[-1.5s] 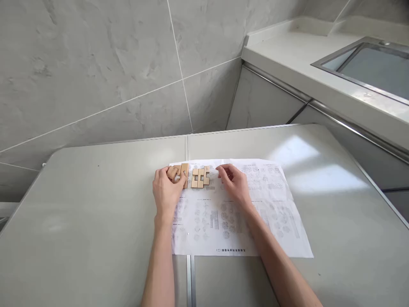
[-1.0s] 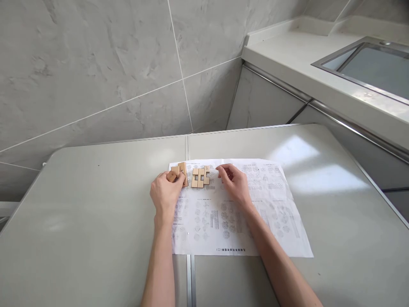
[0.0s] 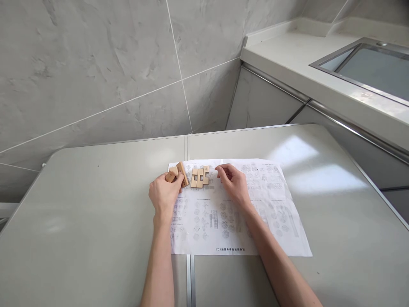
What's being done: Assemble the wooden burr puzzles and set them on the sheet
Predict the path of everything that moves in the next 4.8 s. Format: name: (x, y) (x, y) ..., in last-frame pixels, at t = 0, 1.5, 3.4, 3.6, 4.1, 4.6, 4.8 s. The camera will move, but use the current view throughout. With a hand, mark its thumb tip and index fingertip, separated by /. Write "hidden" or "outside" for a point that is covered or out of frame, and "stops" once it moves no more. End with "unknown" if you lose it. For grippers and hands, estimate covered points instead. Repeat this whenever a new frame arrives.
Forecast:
flat slotted wooden slat: (170, 177) (178, 182) (209, 181) (209, 182) (215, 178) (204, 172) (206, 172)
flat slotted wooden slat: (183, 173) (182, 170) (241, 171) (235, 173) (224, 170) (212, 195) (209, 195)
flat wooden slat with side notch: (174, 171) (172, 172) (245, 168) hidden hidden hidden hidden
left hand: (180, 175)/(175, 186) (179, 170)/(174, 183) (202, 165)/(208, 165) (201, 165)/(210, 165) (206, 166)/(215, 164) (199, 165)/(205, 158) (201, 165)/(207, 158)
right hand: (218, 168)/(215, 173) (220, 166)/(216, 171) (246, 156)/(245, 170) (239, 158)/(241, 172) (232, 162)/(232, 174) (219, 180)/(216, 190) (216, 181)/(212, 187)

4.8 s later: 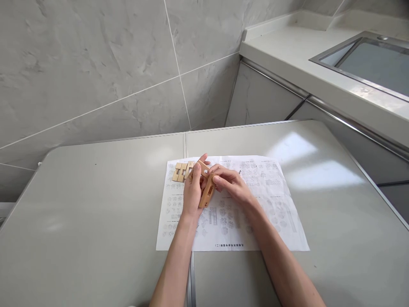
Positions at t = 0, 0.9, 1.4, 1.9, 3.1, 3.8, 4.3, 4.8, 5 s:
flat slotted wooden slat: (204, 169) (212, 177) (220, 178) (214, 175) stops
flat slotted wooden slat: (207, 192) (235, 156) (221, 158) (217, 158) stops
flat wooden slat with side notch: hidden (239, 150) (239, 159) (238, 158) (245, 159) stops
left hand: (199, 162)/(205, 155) (218, 168)/(223, 179) (223, 170)/(227, 179) (217, 169)/(219, 179) (215, 171)/(222, 178) (214, 172)/(221, 181) stops
right hand: (214, 178)/(211, 184) (247, 153)/(241, 157) (232, 159)/(228, 162) (226, 164)/(222, 163) (225, 165)/(224, 162) stops

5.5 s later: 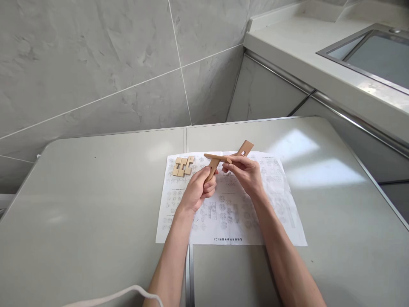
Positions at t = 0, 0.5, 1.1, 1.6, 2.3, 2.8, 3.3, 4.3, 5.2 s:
flat slotted wooden slat: (212, 169) (212, 169) (211, 163) (211, 163) (213, 161) stops
flat slotted wooden slat: (217, 158) (217, 158) (216, 154) (219, 153) (220, 152) (219, 151) (217, 154) (209, 160) (213, 157)
flat wooden slat with side notch: (242, 153) (241, 153) (241, 153) (243, 155) (244, 155) (245, 155) (239, 156) (232, 158) (236, 156)
left hand: (212, 166)/(218, 175) (213, 165)/(218, 175) (212, 163)/(215, 174) (212, 162)/(212, 174) (212, 162)/(210, 174) (211, 161)/(211, 173) (210, 163)/(209, 174) (209, 160)/(211, 171) (211, 161)/(215, 170)
right hand: (223, 164)/(223, 162) (223, 164)/(223, 161) (223, 162)/(222, 159) (225, 160)/(230, 163) (226, 161)/(229, 162) (225, 160)/(228, 163) (223, 163)/(227, 166) (216, 167)/(220, 170) (220, 164)/(223, 166)

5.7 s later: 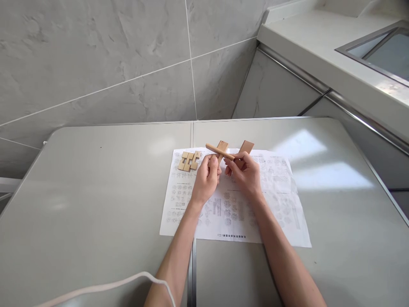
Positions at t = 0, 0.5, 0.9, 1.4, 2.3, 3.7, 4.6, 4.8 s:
flat slotted wooden slat: (219, 153) (212, 148) (216, 151) (219, 156) stops
flat slotted wooden slat: (220, 152) (211, 149) (216, 149) (223, 154) (224, 157) stops
flat wooden slat with side notch: (243, 153) (252, 147) (251, 148) (235, 155) (230, 156) (233, 156) (231, 155) (230, 155)
left hand: (218, 156)/(221, 166) (211, 153)/(214, 160) (212, 158)/(216, 158) (215, 162)/(220, 158) stops
right hand: (226, 160)/(230, 162) (241, 154)/(241, 142) (245, 153)/(242, 149) (234, 159)/(232, 145) (227, 162)/(228, 142) (233, 159)/(231, 141) (231, 158)/(228, 144) (230, 158)/(228, 145)

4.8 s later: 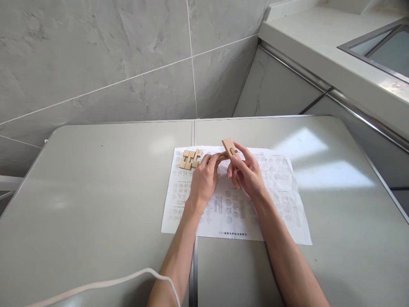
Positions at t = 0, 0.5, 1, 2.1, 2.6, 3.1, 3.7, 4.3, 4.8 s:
flat slotted wooden slat: (223, 156) (222, 155) (223, 154) (225, 153) (224, 152) (227, 152) (278, 144) (281, 148) (281, 148)
flat slotted wooden slat: (224, 156) (220, 156) (220, 156) (223, 155) (224, 154) (230, 149) (276, 143) (280, 145) (281, 147)
flat wooden slat with side notch: (231, 153) (225, 150) (226, 153) (225, 152) (224, 153) (228, 151) (276, 147) (281, 150) (281, 148)
left hand: (217, 163)/(224, 156) (217, 161)/(222, 156) (218, 161)/(221, 144) (217, 163)/(220, 148) (218, 161)/(216, 148) (222, 160)/(215, 145) (222, 163)/(220, 150) (222, 163)/(223, 155) (223, 164)/(227, 159)
right hand: (232, 156)/(229, 143) (231, 156)/(227, 144) (228, 158)/(224, 145) (232, 153)/(234, 155) (231, 153)/(235, 161) (237, 150)/(239, 153) (279, 147)/(283, 157) (284, 149)/(284, 158) (276, 151)/(273, 159)

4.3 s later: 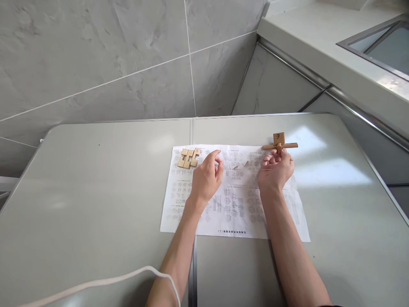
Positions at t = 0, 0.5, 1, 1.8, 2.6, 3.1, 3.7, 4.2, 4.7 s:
pale notched wooden blocks: (189, 158) (189, 158) (191, 157) (216, 157) (225, 157) (228, 156) (215, 170) (215, 167) (224, 156)
left hand: (221, 162)/(222, 153) (222, 163)/(225, 157) (198, 156)/(186, 145) (223, 161)/(210, 142) (211, 150)/(214, 145) (199, 150)/(204, 153) (222, 166)/(222, 157) (219, 158)/(216, 154) (214, 153)/(211, 157)
right hand: (283, 147)/(283, 156) (275, 149)/(272, 157) (240, 148)/(244, 157) (224, 157)/(219, 145) (231, 150)/(219, 148) (228, 154)/(218, 153) (216, 169)/(221, 172) (215, 166)/(215, 168) (224, 156)/(222, 160)

